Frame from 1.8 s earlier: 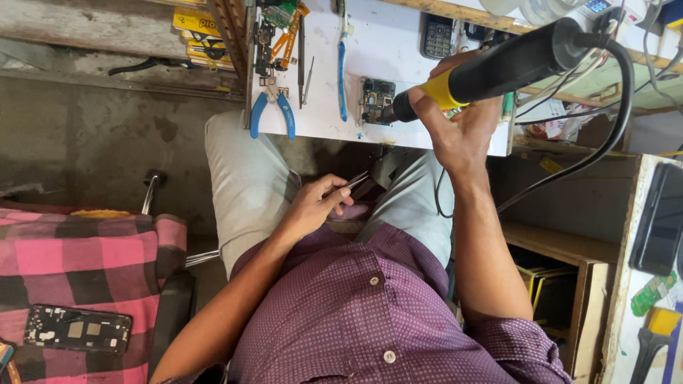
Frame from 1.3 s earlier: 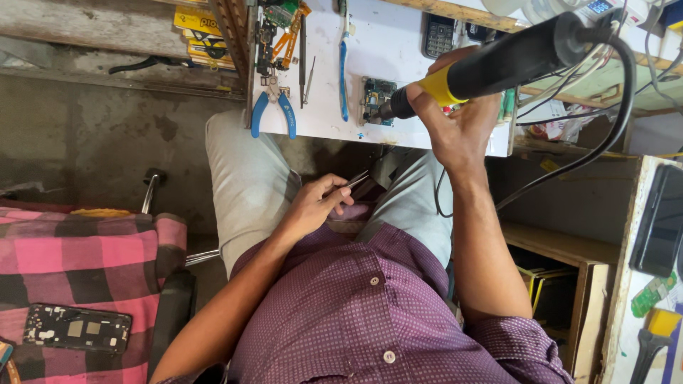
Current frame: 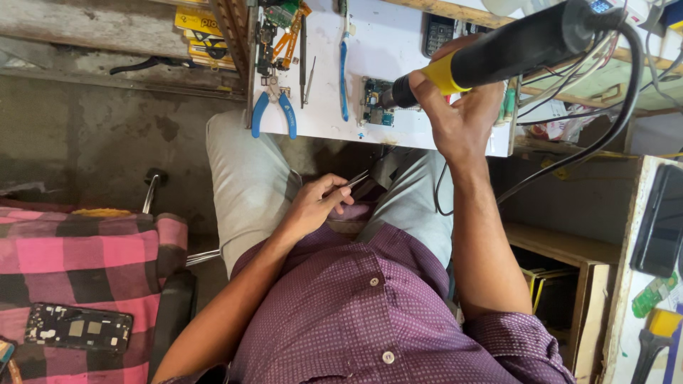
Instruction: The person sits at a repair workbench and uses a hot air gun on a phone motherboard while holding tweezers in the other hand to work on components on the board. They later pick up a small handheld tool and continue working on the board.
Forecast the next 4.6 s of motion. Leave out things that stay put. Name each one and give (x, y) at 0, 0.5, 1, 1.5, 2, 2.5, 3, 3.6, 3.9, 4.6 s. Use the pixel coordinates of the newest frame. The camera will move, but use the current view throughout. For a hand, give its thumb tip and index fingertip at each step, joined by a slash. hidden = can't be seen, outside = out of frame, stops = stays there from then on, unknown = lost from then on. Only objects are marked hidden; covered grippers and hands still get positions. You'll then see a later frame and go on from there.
black and yellow hot air gun: (486, 62) (492, 68) (493, 82) (494, 85) (489, 79) (485, 72) (490, 67) (496, 71) (505, 76) (525, 90)
right hand: (416, 80)/(437, 59) (421, 86)/(445, 71) (424, 98)/(444, 83) (426, 102)/(446, 83) (421, 100)/(441, 79) (417, 95)/(439, 73) (417, 88)/(438, 67) (423, 88)/(445, 70) (432, 91)/(454, 78) (451, 105)/(472, 87)

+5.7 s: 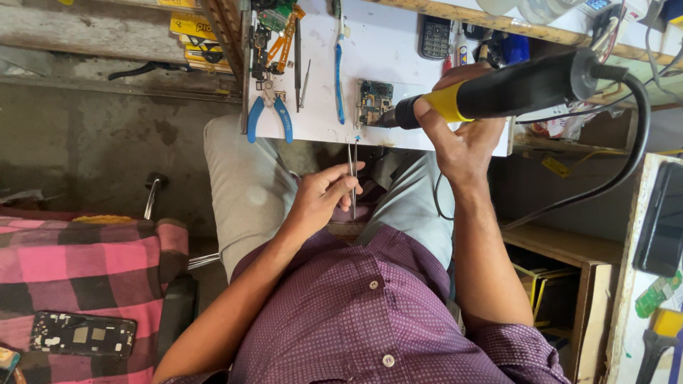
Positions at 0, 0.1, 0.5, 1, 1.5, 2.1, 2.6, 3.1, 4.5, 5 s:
black and yellow hot air gun: (491, 93) (496, 92) (494, 92) (490, 91) (488, 94) (475, 90) (480, 87) (493, 86) stops
metal tweezers: (353, 181) (353, 182) (354, 175) (343, 174) (349, 179) (351, 182) (361, 175) (362, 172) stops
left hand: (353, 180)/(361, 164) (352, 180)/(360, 162) (349, 180)/(356, 176) (343, 175)/(353, 168) (349, 179)/(354, 174) (352, 179)/(355, 175) (363, 169)/(366, 169) (363, 163)/(366, 164) (366, 162)/(366, 162) unknown
right hand: (420, 108)/(443, 88) (424, 105)/(444, 90) (423, 106)/(442, 88) (419, 107)/(440, 87) (417, 109)/(435, 94) (409, 106)/(427, 91) (413, 103)/(435, 83) (422, 101)/(441, 87) stops

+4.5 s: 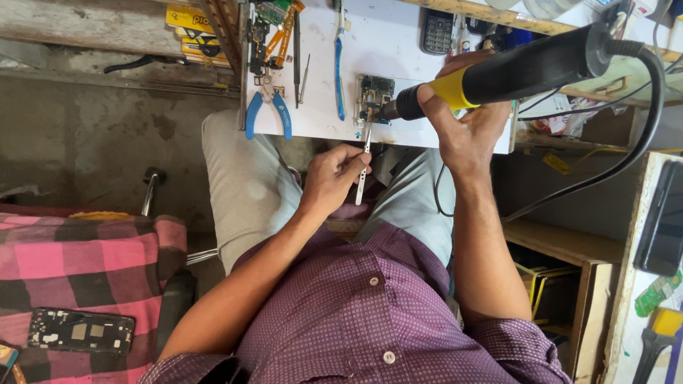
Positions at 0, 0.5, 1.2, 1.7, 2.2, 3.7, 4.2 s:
black and yellow hot air gun: (498, 77) (498, 80) (499, 78) (491, 82) (479, 95) (470, 95) (469, 95)
right hand: (423, 93)/(442, 81) (423, 96)/(442, 79) (425, 94)/(445, 76) (419, 97)/(442, 80) (410, 110)/(430, 90) (404, 113)/(423, 94) (404, 113)/(423, 93)

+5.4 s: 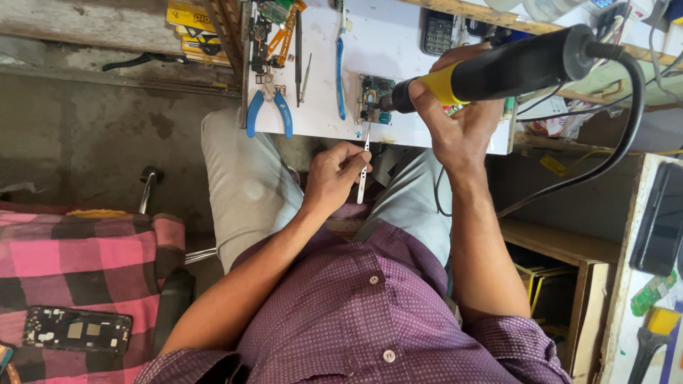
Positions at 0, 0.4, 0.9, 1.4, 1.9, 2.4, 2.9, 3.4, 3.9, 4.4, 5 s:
right hand: (415, 89)/(437, 67) (411, 91)/(433, 73) (413, 91)/(435, 74) (410, 89)/(432, 67) (419, 86)/(441, 73) (422, 98)/(440, 80) (420, 100)/(441, 80) (420, 101)/(438, 83) (421, 102)/(438, 86) (417, 98)/(438, 77) (419, 95)/(439, 73)

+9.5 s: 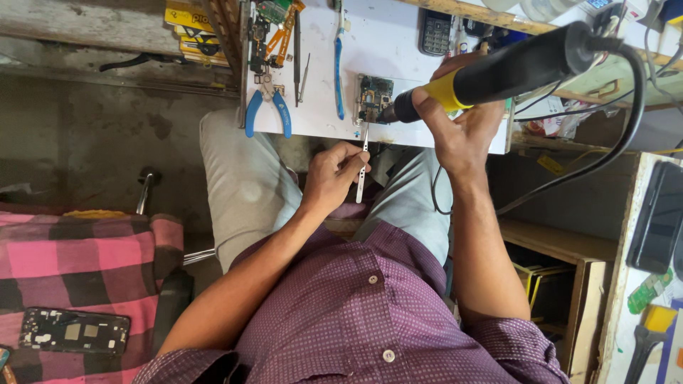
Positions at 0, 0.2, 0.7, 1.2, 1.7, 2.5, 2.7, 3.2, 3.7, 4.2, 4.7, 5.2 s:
black and yellow hot air gun: (488, 76) (489, 76) (489, 70) (560, 34) (654, 29) outside outside outside outside outside outside outside
metal tweezers: (363, 163) (364, 163) (366, 160) (393, 149) (438, 151) (522, 168) (523, 169) (517, 159) (511, 157) (512, 160) (531, 106) (516, 98)
left hand: (366, 157)/(365, 157) (366, 155)/(366, 158) (369, 152)/(368, 155) (396, 137)/(394, 142) (443, 139)/(438, 144) (532, 158)/(521, 162) (533, 157)/(524, 161) (525, 148)/(516, 151) (519, 148)/(511, 151) (521, 151)/(511, 153) (535, 116)/(528, 98) (514, 103)/(511, 91)
right hand: (418, 97)/(441, 75) (420, 95)/(439, 78) (420, 87)/(443, 69) (476, 53)/(501, 32) (571, 45)/(603, 22) outside outside outside outside outside outside outside

